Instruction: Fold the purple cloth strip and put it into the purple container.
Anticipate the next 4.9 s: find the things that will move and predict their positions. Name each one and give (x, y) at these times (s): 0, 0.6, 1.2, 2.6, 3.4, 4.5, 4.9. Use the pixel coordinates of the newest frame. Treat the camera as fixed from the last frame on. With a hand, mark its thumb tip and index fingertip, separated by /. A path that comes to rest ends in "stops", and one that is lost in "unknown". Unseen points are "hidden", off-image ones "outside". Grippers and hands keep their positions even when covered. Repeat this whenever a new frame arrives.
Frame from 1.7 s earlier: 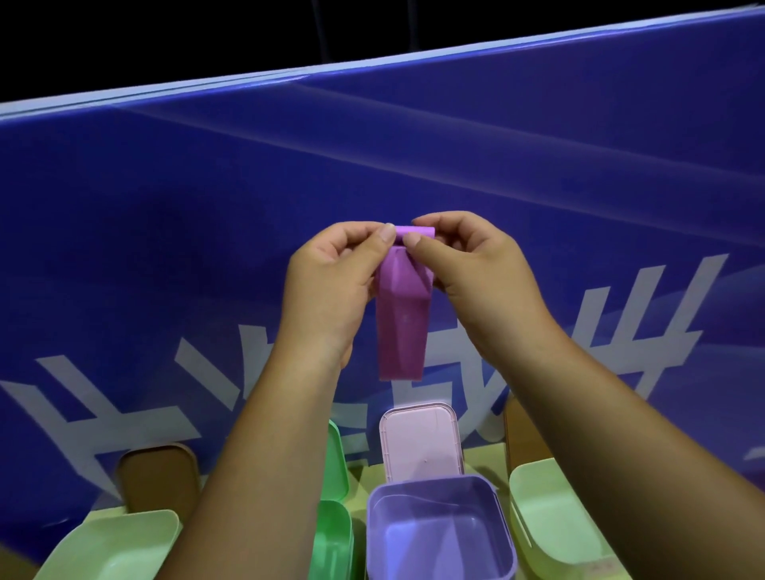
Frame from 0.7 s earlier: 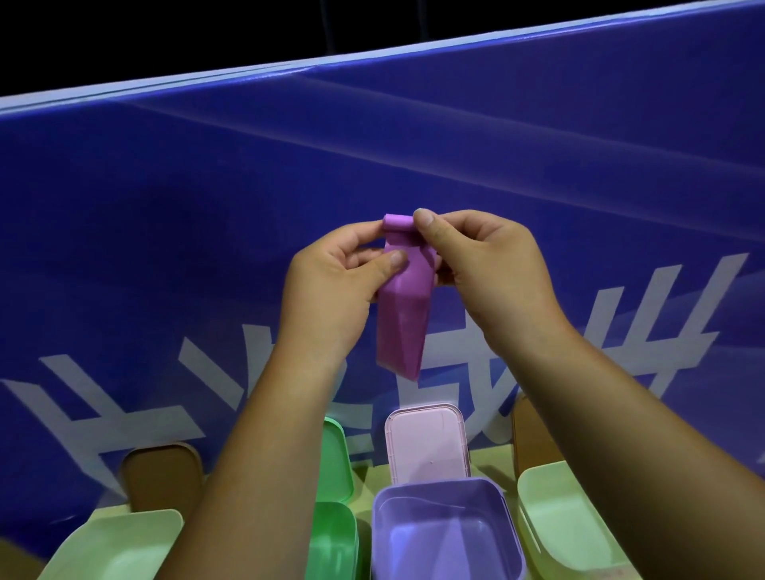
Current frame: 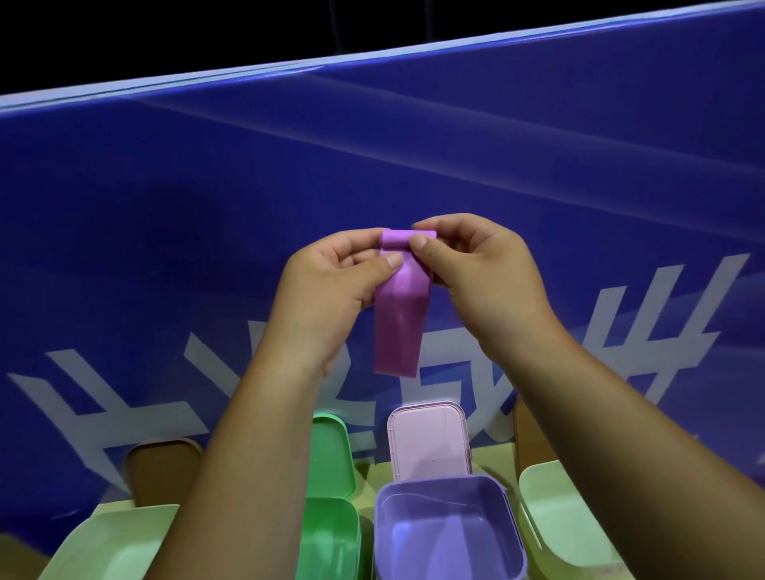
purple cloth strip: (403, 300) (399, 309) (407, 304) (394, 298) (387, 292) (380, 298) (381, 302)
left hand: (394, 264)/(393, 239) (387, 249)/(387, 238) (390, 262)/(379, 239) (386, 258)/(378, 235) (390, 255)/(380, 236) (380, 301)/(388, 283) (397, 293)/(389, 288)
right hand: (419, 238)/(416, 232) (409, 261)/(412, 245) (425, 246)/(419, 237) (417, 249)/(415, 240) (403, 246)/(405, 253) (396, 282)/(398, 287) (387, 276)/(401, 282)

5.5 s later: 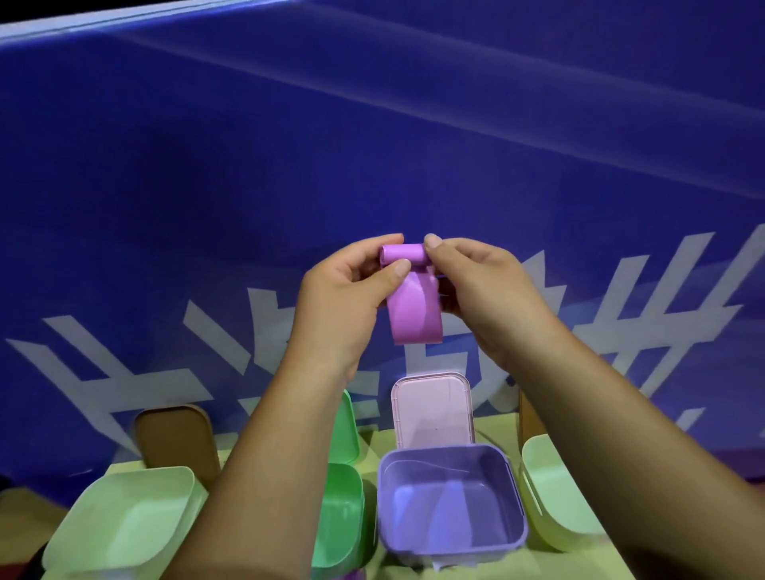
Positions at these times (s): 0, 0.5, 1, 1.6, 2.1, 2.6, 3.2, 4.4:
purple cloth strip: (412, 293) (429, 311) (461, 331) (447, 310) (415, 296) (406, 298) (400, 304) (386, 307)
left hand: (400, 267)/(398, 240) (411, 283)/(407, 262) (433, 283)/(435, 278) (423, 256)/(429, 263) (386, 256)/(395, 261) (372, 278)/(379, 287) (369, 284)/(383, 297) (348, 252)/(372, 283)
right hand: (430, 241)/(413, 258) (434, 274)/(427, 274) (468, 316)/(462, 296) (457, 291)/(445, 289) (445, 278)/(417, 272) (434, 271)/(414, 261) (429, 276)/(401, 274) (389, 286)/(389, 301)

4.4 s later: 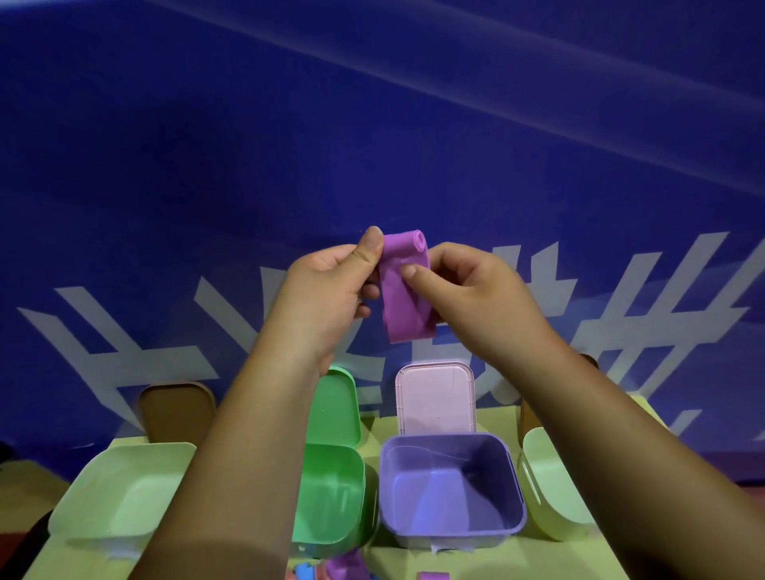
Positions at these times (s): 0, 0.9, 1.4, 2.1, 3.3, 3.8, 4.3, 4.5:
purple cloth strip: (405, 287) (405, 292) (402, 303) (409, 301) (415, 304) (400, 270) (404, 270) (407, 268)
left hand: (371, 230)/(391, 263) (368, 232)/(390, 273) (372, 240)/(367, 292) (391, 268)/(404, 252) (398, 279)/(389, 253) (399, 271)/(396, 241) (430, 270)/(417, 235) (423, 260)/(417, 235)
right hand: (411, 266)/(409, 281) (404, 270)/(400, 278) (399, 279)/(389, 285) (415, 262)/(391, 277) (415, 247)/(404, 270) (414, 253)/(417, 246) (418, 253)/(426, 249) (425, 249)/(430, 243)

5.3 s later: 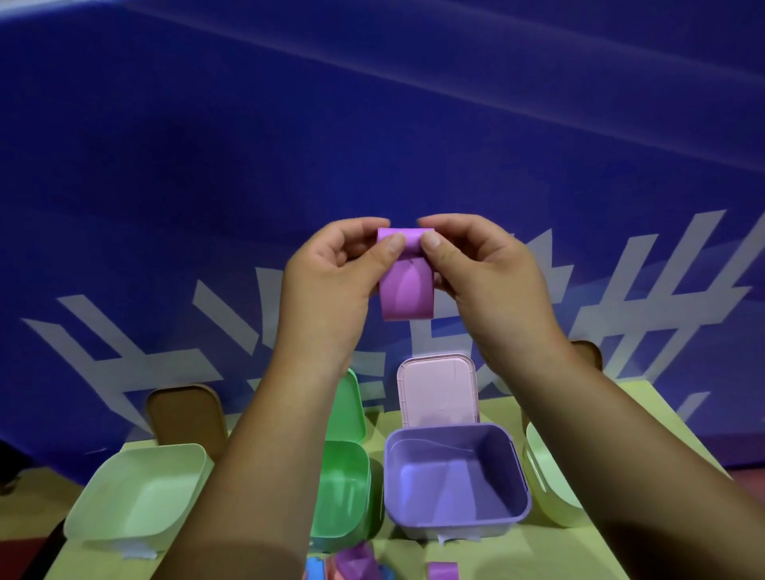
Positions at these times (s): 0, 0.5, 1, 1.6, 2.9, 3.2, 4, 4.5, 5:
purple cloth strip: (406, 273) (409, 267) (412, 262) (404, 263) (409, 251) (421, 260) (474, 319) (431, 346) (442, 363)
left hand: (392, 241)/(384, 225) (401, 254)/(388, 226) (396, 250)/(389, 233) (405, 267)/(408, 229) (423, 268)/(400, 220) (421, 281)/(416, 234) (479, 336)/(468, 283) (428, 355)/(427, 323) (441, 364)/(450, 362)
right hand: (434, 238)/(427, 224) (429, 239)/(423, 231) (424, 252)/(431, 228) (415, 241)/(420, 240) (429, 239)/(404, 248) (434, 252)/(407, 261) (491, 303)/(458, 315) (442, 346)/(436, 341) (455, 361)/(450, 369)

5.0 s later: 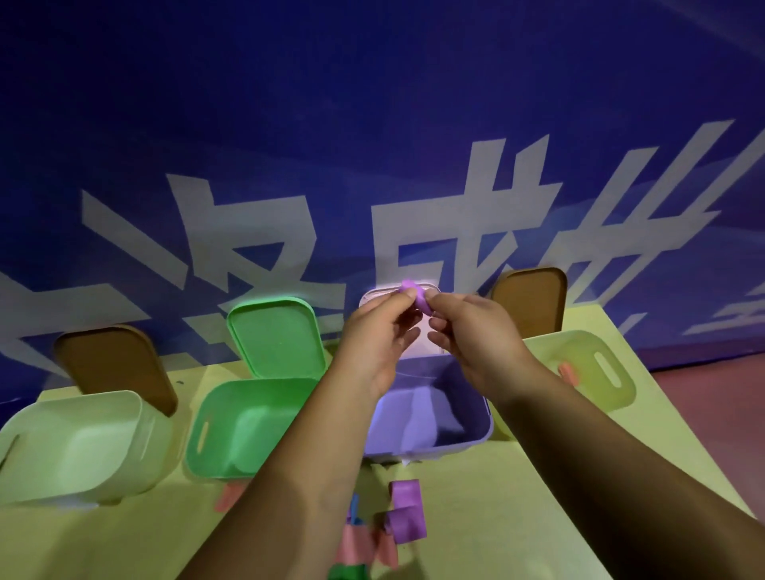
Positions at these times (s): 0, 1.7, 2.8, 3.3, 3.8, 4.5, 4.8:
purple cloth strip: (415, 295) (443, 401) hidden (444, 392) (449, 398) stops
left hand: (413, 297)/(423, 295) (446, 399)/(447, 396) unknown
right hand: (430, 294)/(423, 302) (480, 368)/(480, 371) (481, 367)/(480, 369) (479, 365)/(480, 367) (486, 363)/(484, 367) (414, 444)/(415, 462) (381, 493)/(377, 510)

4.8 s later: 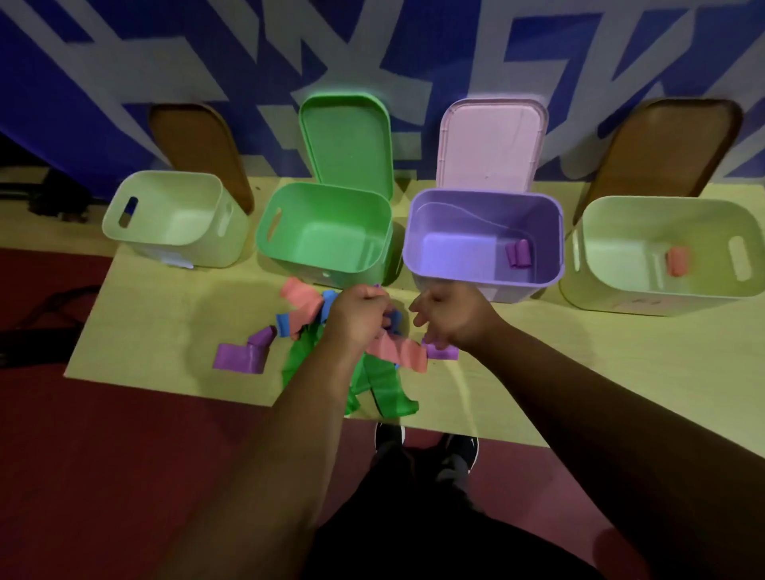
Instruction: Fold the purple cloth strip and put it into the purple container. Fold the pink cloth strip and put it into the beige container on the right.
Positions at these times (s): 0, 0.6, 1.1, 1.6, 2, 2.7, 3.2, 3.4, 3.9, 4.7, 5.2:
pink cloth strip: (398, 350) (376, 342) (372, 345) (343, 298) (362, 239) (443, 40) outside outside outside (406, 48) (385, 73)
left hand: (382, 301)/(389, 304) (355, 337)/(355, 322) (354, 340)/(339, 332) (335, 314)/(329, 276) (340, 222)/(325, 172) outside outside outside outside outside outside
right hand: (424, 304)/(416, 316) (397, 350)/(400, 337) (377, 326)/(388, 335) (355, 320)/(364, 323) (355, 230)/(377, 243) outside outside outside outside outside outside/(422, 25)

